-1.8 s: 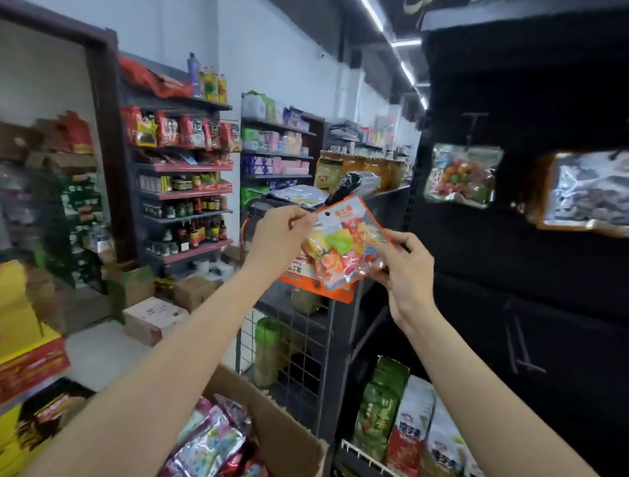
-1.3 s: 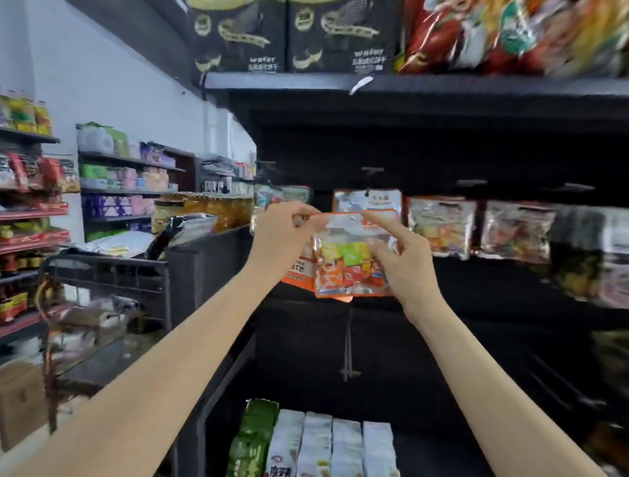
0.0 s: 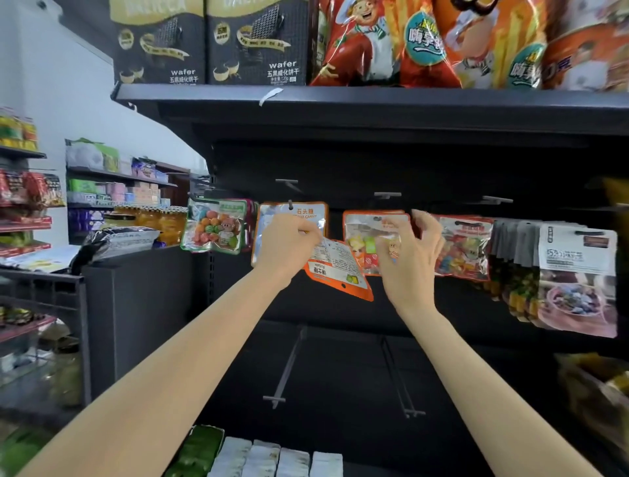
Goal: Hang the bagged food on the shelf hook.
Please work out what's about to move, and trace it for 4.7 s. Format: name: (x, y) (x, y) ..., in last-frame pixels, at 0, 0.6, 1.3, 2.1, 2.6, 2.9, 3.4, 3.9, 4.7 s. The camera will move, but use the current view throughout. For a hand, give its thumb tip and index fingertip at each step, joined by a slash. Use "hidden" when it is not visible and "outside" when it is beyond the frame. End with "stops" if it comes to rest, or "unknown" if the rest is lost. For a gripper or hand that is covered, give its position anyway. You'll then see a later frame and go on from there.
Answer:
orange-edged fruit candy bag: (337, 267) (360, 263) (377, 245) (368, 242) (378, 239) (385, 244) stops
left hand: (315, 233)/(327, 239) (362, 230)/(356, 210) (366, 222)/(360, 200) (368, 254)/(357, 209) (355, 226)/(357, 204) (231, 258)/(230, 249) outside outside outside
right hand: (382, 238)/(384, 219) (360, 247)/(363, 242) (395, 223)/(399, 211) (369, 252)/(384, 219) (366, 239)/(359, 234) (252, 255)/(248, 244) outside outside outside

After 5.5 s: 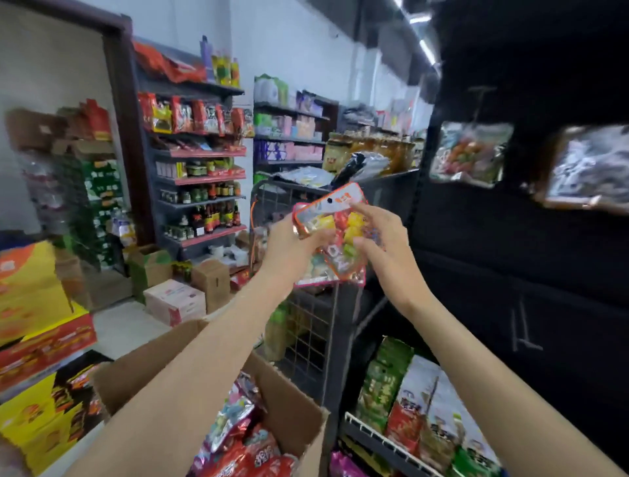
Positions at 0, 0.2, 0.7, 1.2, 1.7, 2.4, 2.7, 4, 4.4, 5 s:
orange-edged fruit candy bag: (336, 231) (450, 207) outside outside outside outside stops
pink-edged pastel candy bag: (319, 270) (425, 246) outside outside outside (505, 169) (476, 153) (467, 150) (482, 146) (482, 146)
left hand: (336, 232)/(329, 217) (463, 205)/(457, 182) outside outside outside (522, 159)/(515, 117) (484, 142)/(472, 101) (456, 149)/(459, 119) (335, 213)/(336, 206) (176, 394)/(172, 396)
right hand: (346, 239)/(344, 206) (451, 219)/(473, 163) outside outside outside (537, 146)/(554, 109) (498, 132)/(515, 97) (480, 159)/(492, 126) (353, 215)/(346, 209) (212, 395)/(215, 366)

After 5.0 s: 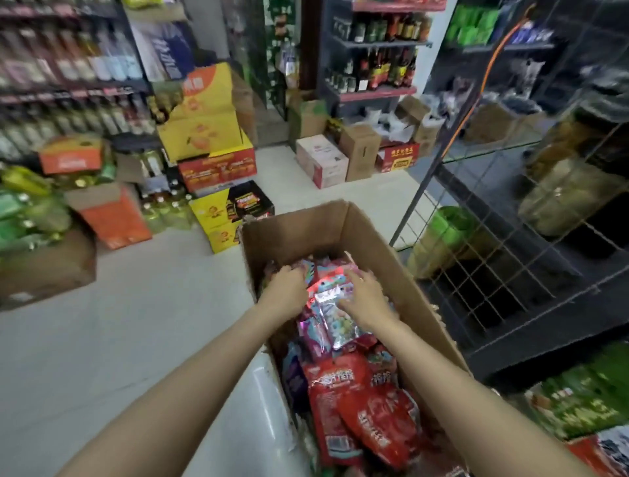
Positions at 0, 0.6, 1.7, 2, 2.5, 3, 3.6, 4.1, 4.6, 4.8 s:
pink-edged pastel candy bag: (334, 315) (338, 290) (433, 259) hidden hidden hidden hidden hidden hidden hidden
left hand: (302, 285)/(298, 283) (330, 295)/(325, 279) (458, 171)/(414, 223) unknown
right hand: (337, 301)/(346, 269) (341, 296)/(345, 275) (596, 232)/(608, 237) unknown

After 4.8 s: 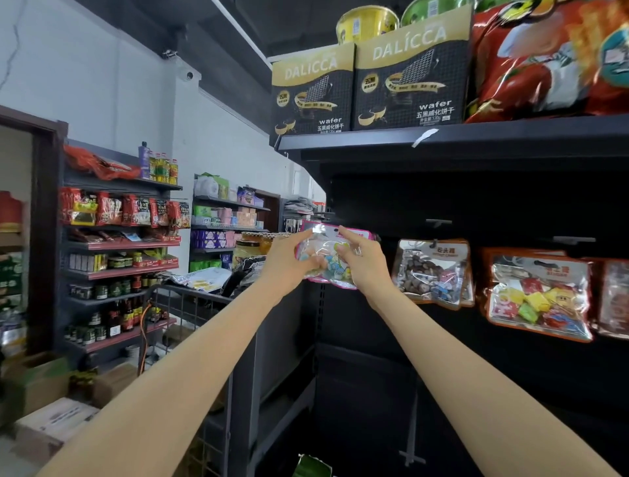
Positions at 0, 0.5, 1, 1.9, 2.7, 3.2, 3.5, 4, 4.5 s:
orange-edged fruit candy bag: hidden hidden hidden hidden hidden hidden outside outside (94, 455)
left hand: (328, 256)/(316, 228) (324, 259)/(311, 235) (321, 265)/(328, 243) outside outside outside outside outside (50, 456)/outside
right hand: (340, 244)/(341, 225) (334, 245)/(336, 228) (347, 270)/(350, 233) outside outside outside outside outside (141, 433)/(129, 430)

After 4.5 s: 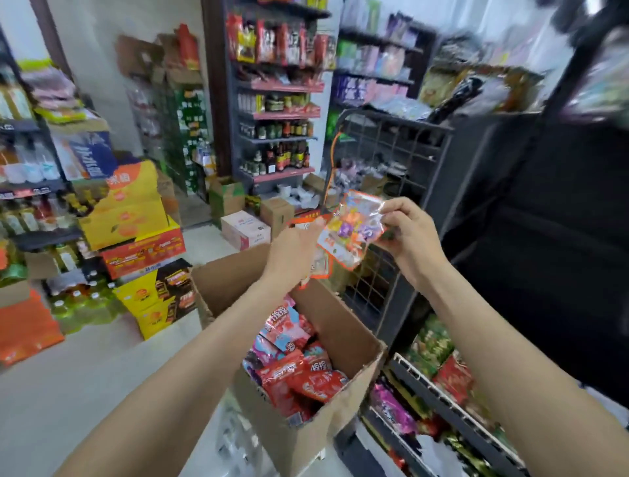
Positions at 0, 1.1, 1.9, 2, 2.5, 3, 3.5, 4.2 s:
orange-edged fruit candy bag: (352, 228) outside outside outside outside hidden hidden hidden
orange-edged fruit candy bag: (312, 248) outside outside outside outside outside outside outside
left hand: (319, 221)/(315, 250) outside outside outside outside outside outside outside
right hand: (382, 224)/(382, 217) outside outside outside outside outside outside outside

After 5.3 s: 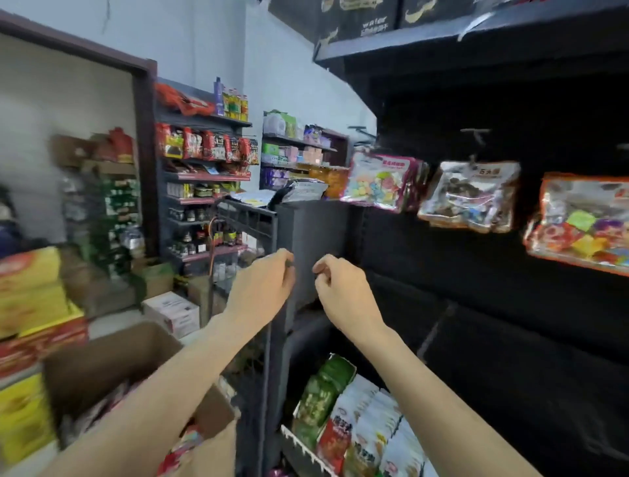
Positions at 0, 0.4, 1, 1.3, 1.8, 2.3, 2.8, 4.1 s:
pink-edged pastel candy bag: hidden hidden hidden hidden (96, 396) (92, 362) (148, 311) (405, 240)
orange-edged fruit candy bag: hidden hidden (92, 387) (92, 387) (102, 361) (112, 335) (153, 332) (326, 237)
left hand: (292, 265)/(294, 254) (112, 365)/(113, 367) (102, 418)/(84, 413) (92, 423)/(89, 427) (100, 390)/(83, 401) (76, 343)/(78, 345) (115, 325)/(122, 294) (306, 200)/(307, 213)
right hand: (323, 271)/(314, 267) (156, 358)/(151, 365) (128, 420)/(129, 388) (132, 418)/(129, 390) (115, 403)/(99, 381) (106, 346)/(111, 344) (163, 314)/(167, 309) (432, 212)/(432, 202)

